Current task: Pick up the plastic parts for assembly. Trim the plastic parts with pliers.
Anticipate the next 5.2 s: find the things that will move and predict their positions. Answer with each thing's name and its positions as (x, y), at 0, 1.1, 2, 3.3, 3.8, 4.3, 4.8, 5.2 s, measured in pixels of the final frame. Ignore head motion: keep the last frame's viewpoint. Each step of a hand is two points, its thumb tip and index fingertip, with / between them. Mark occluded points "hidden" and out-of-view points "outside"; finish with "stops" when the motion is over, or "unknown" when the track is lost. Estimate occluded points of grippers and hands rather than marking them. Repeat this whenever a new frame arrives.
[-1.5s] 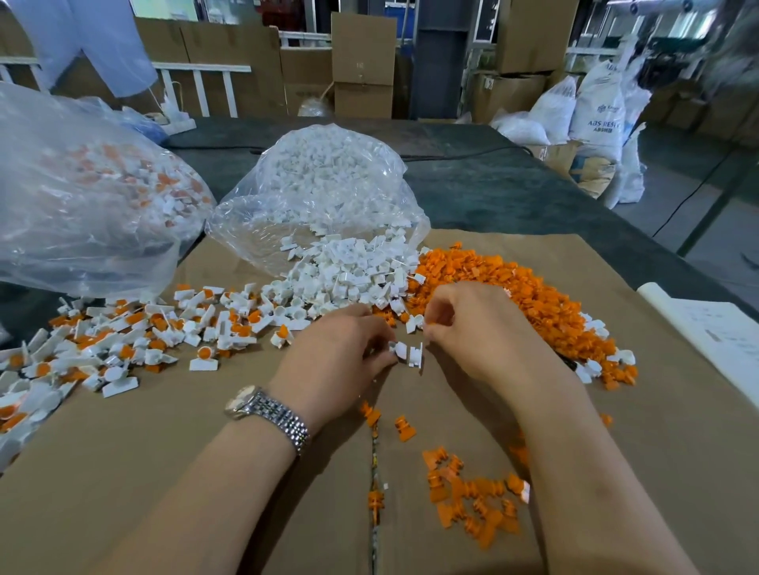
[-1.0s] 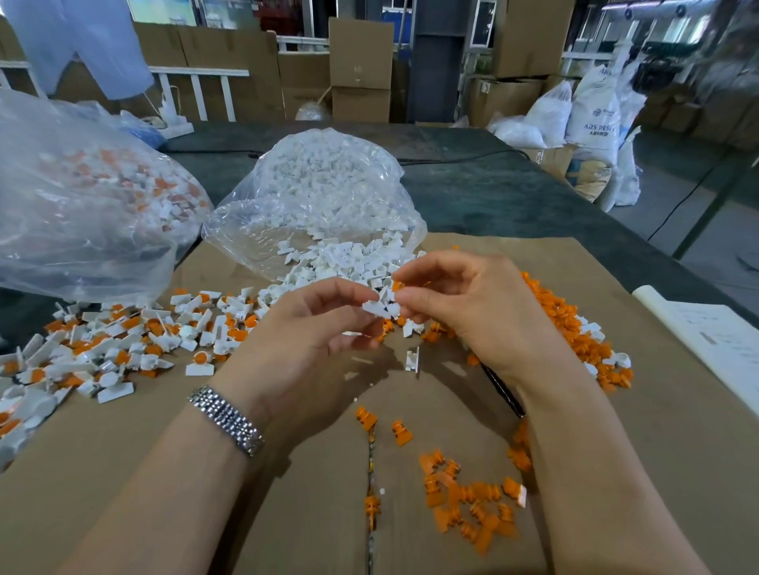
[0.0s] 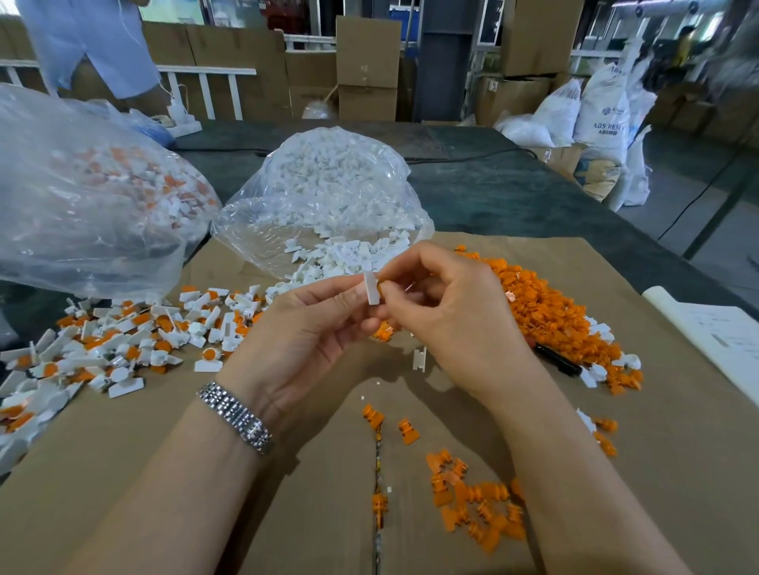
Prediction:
pliers with taped head and black handles: (550, 357) (550, 357) (480, 337) (398, 327) (379, 315) (445, 286) (453, 316) (441, 311)
white plastic clip: (371, 288) (363, 294) (353, 293) (341, 279) (335, 281) hidden hidden hidden
orange plastic plug: hidden (377, 292) (363, 285) (349, 274) (342, 276) (311, 297) hidden hidden
white plastic clip: (420, 359) (420, 359) (420, 359) (420, 359) (420, 359) (420, 359) (420, 359) (389, 335)
left hand: (367, 293)/(387, 284) (357, 294)/(377, 283) (355, 288)/(354, 289) (346, 274)/(347, 279) (338, 280)/(340, 285) (296, 286)/(294, 297) (421, 350)/(416, 322) (409, 344)/(398, 326)
right hand: (383, 290)/(381, 281) (376, 305)/(372, 282) (439, 331)/(476, 301) (372, 320)/(392, 351) (347, 308)/(389, 347) (421, 281)/(440, 312) (425, 323)/(469, 293) (424, 315)/(417, 291)

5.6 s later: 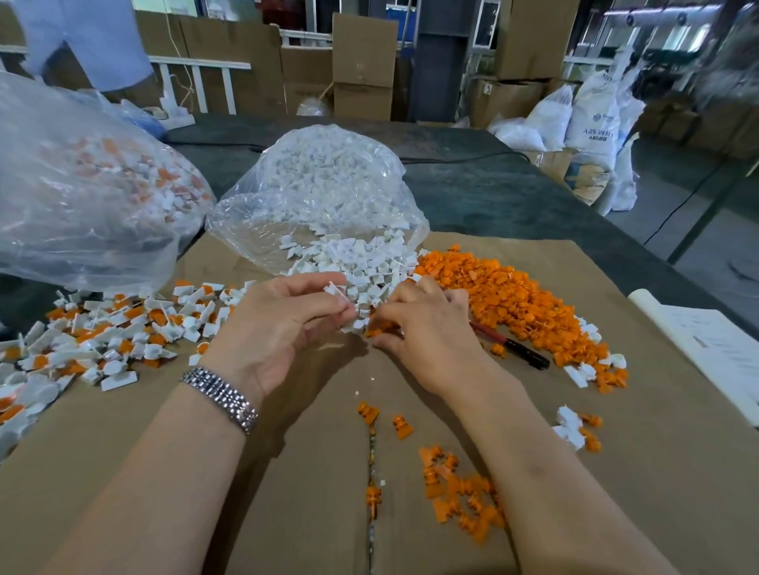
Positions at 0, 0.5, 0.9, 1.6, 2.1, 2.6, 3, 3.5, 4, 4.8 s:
pliers with taped head and black handles: (496, 338) (496, 338) (496, 338) (496, 338) (496, 338) (496, 338) (496, 338) (496, 338) (496, 338) (437, 305)
white plastic clip: (337, 292) (356, 286) (361, 284) (361, 282) (355, 275) (356, 280) (363, 277) (354, 279) (350, 281) (325, 272)
orange plastic plug: (372, 333) (394, 275) (385, 271) (372, 276) (368, 274) (369, 276) (375, 275) (365, 283) (361, 283) (335, 266)
left hand: (349, 305)/(347, 283) (355, 299)/(366, 283) (358, 297)/(371, 279) (358, 292)/(370, 268) (355, 289)/(370, 269) (354, 288)/(371, 266) (353, 281)/(372, 273) (357, 289)/(352, 284) (356, 291)/(351, 284) (332, 270)/(326, 263)
right hand: (365, 333)/(370, 319) (391, 287)/(401, 279) (399, 273)/(390, 260) (377, 276)/(379, 280) (377, 295)/(370, 252) (375, 291)/(367, 260) (375, 290)/(374, 269) (364, 294)/(364, 270) (362, 298)/(360, 270) (411, 301)/(411, 325)

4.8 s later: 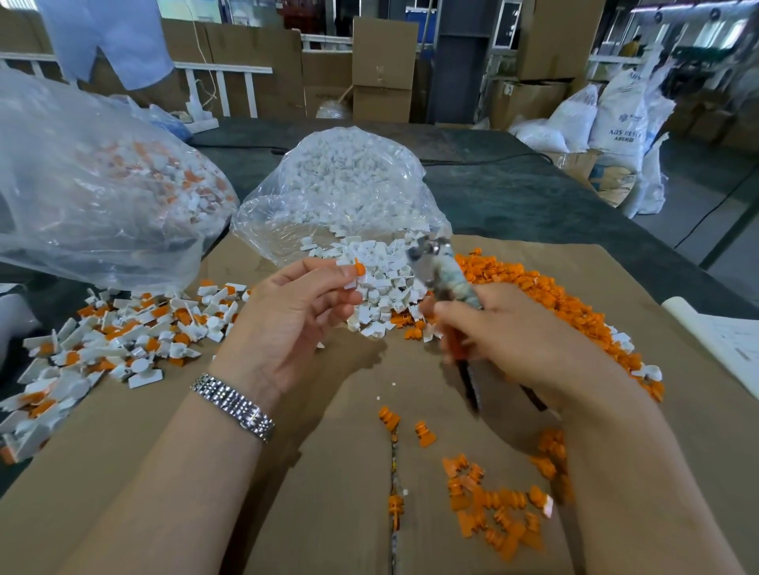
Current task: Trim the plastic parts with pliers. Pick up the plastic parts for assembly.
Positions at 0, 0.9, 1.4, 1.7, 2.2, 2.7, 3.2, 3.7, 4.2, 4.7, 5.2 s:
pliers with taped head and black handles: (463, 311) (407, 317) (477, 288) (494, 316) (527, 343) stops
white plastic clip: hidden hidden hidden hidden hidden (356, 313) (377, 302) (376, 310) (389, 285) (383, 273) (384, 274)
orange plastic plug: hidden hidden hidden hidden hidden hidden (397, 311) (385, 305) (397, 286) (397, 273) (398, 275)
left hand: (357, 273)/(350, 266) (355, 277)/(352, 277) (350, 265)/(358, 274) (254, 273)/(265, 287) (347, 313)/(362, 294) (374, 310)/(379, 315) (371, 293)/(375, 297) (377, 295)/(383, 302) (386, 303)/(387, 279) (382, 293)/(387, 272) (375, 273)/(390, 269)
right hand: (435, 306)/(434, 330) (368, 304)/(408, 346) (448, 281)/(457, 314) (461, 319)/(510, 301) (399, 331)/(399, 324) (429, 327)/(418, 316) (398, 295)/(400, 295) (395, 299)/(391, 299) (404, 284)/(406, 289) (417, 262)/(411, 288) (396, 290)/(396, 267)

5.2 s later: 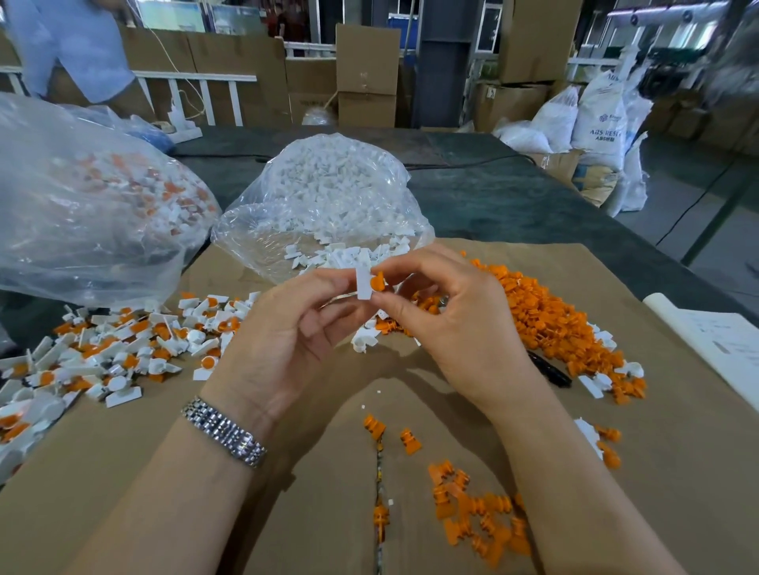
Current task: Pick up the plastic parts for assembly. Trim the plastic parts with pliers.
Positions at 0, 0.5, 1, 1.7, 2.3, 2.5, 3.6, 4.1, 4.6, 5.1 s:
pliers with taped head and black handles: (543, 366) (543, 366) (473, 340) (400, 333) (392, 322) (389, 321) (554, 361) stops
white plastic clip: (363, 282) (358, 296) (343, 297) (332, 283) (336, 288) (333, 289) hidden hidden hidden hidden
orange plastic plug: (377, 282) (370, 301) (352, 290) (339, 278) (343, 284) (340, 285) hidden hidden hidden hidden
white plastic clip: hidden hidden hidden hidden hidden hidden (363, 338) (371, 328) (367, 315) (371, 328)
orange plastic plug: hidden hidden hidden hidden hidden hidden hidden (418, 309) (403, 298) (380, 322)
left hand: (353, 281)/(369, 276) (365, 310)/(356, 299) (348, 293)/(342, 287) (339, 277)/(328, 274) (338, 291)/(335, 288) (335, 292)/(332, 291) (379, 331)/(372, 321) (366, 325)/(379, 315) (373, 329)/(369, 310) (369, 334)/(374, 293)
right hand: (376, 297)/(375, 275) (367, 308)/(369, 289) (451, 344)/(493, 334) (373, 326)/(385, 356) (356, 323)/(393, 354) (356, 319)/(397, 353) (447, 323)/(436, 308) (422, 306)/(427, 297) (406, 290)/(406, 283) (386, 315)/(383, 319)

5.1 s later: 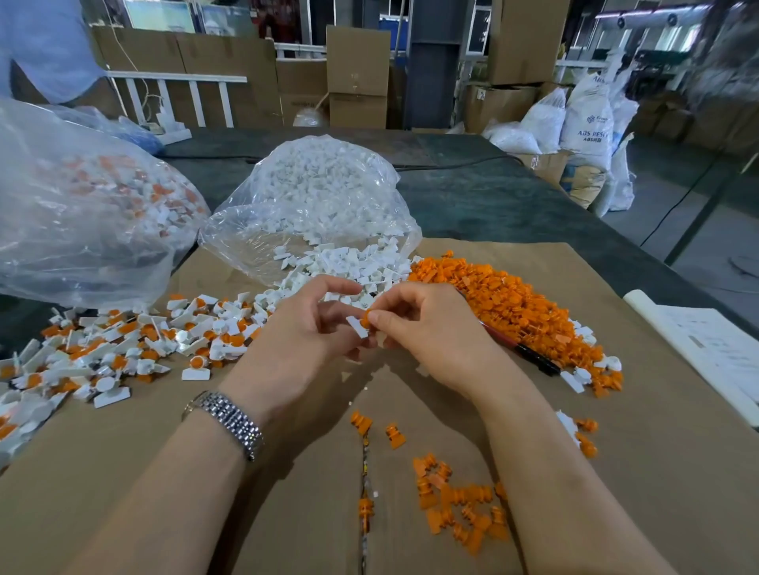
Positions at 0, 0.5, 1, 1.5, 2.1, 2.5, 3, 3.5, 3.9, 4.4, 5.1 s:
pliers with taped head and black handles: (510, 343) (510, 343) (510, 343) (510, 343) (510, 343) (510, 343) (510, 343) (510, 343) (510, 343) (464, 336) (397, 326)
white plastic clip: (357, 326) (346, 287) (348, 295) (356, 299) (347, 289) (346, 289) (346, 294) (353, 302) (350, 300) (339, 293) (327, 284)
orange plastic plug: (365, 320) (360, 288) (362, 295) (365, 294) (362, 288) (360, 291) (356, 292) (363, 295) (359, 294) (346, 285) (335, 277)
left hand: (355, 333)/(360, 292) (346, 312)/(356, 291) (347, 313)/(361, 288) (357, 309)/(359, 289) (348, 304)/(355, 283) (348, 302)/(346, 292) (349, 299)/(345, 293) (361, 304)/(353, 301) (358, 299)/(352, 301) (345, 292)/(344, 290) (332, 281)/(333, 283)
right hand: (371, 313)/(369, 318) (371, 295)/(372, 281) (363, 307)/(353, 281) (371, 295)/(373, 299) (362, 301)/(363, 280) (361, 305)/(357, 287) (377, 287)/(373, 272) (377, 294)/(369, 286) (372, 294)/(366, 286) (444, 339)/(480, 339) (376, 322)/(377, 346)

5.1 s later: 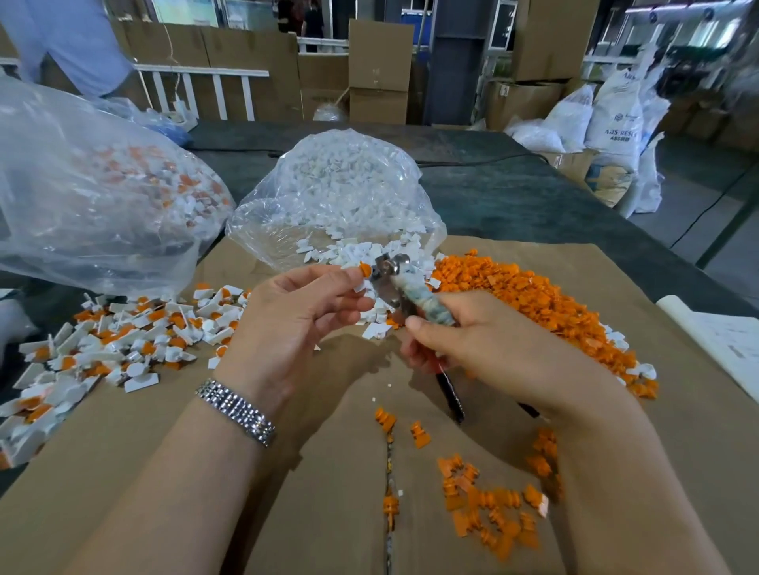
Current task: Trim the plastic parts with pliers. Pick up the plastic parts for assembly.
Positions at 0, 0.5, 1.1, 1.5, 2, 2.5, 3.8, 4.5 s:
pliers with taped head and black handles: (432, 322) (427, 332) (431, 330) (430, 332) (425, 330) (497, 316) hidden (588, 368)
white plastic clip: (357, 277) (359, 287) (364, 283) (362, 285) (361, 285) (371, 305) hidden hidden
orange plastic plug: (365, 270) (366, 279) (371, 277) (369, 278) (366, 277) (379, 299) hidden hidden
orange plastic plug: hidden hidden hidden hidden hidden hidden (415, 283) (396, 290)
left hand: (363, 275)/(363, 277) (364, 280)/(362, 285) (367, 277)/(366, 280) (366, 281)/(364, 284) (362, 282)/(362, 285) (372, 291)/(367, 303) (391, 315)/(386, 291) (391, 317)/(402, 299)
right hand: (405, 318)/(404, 343) (381, 313)/(409, 357) (392, 321)/(403, 352) (385, 320)/(410, 359) (377, 310)/(403, 363) (471, 319)/(503, 312) (426, 282)/(424, 277) (407, 291)/(402, 292)

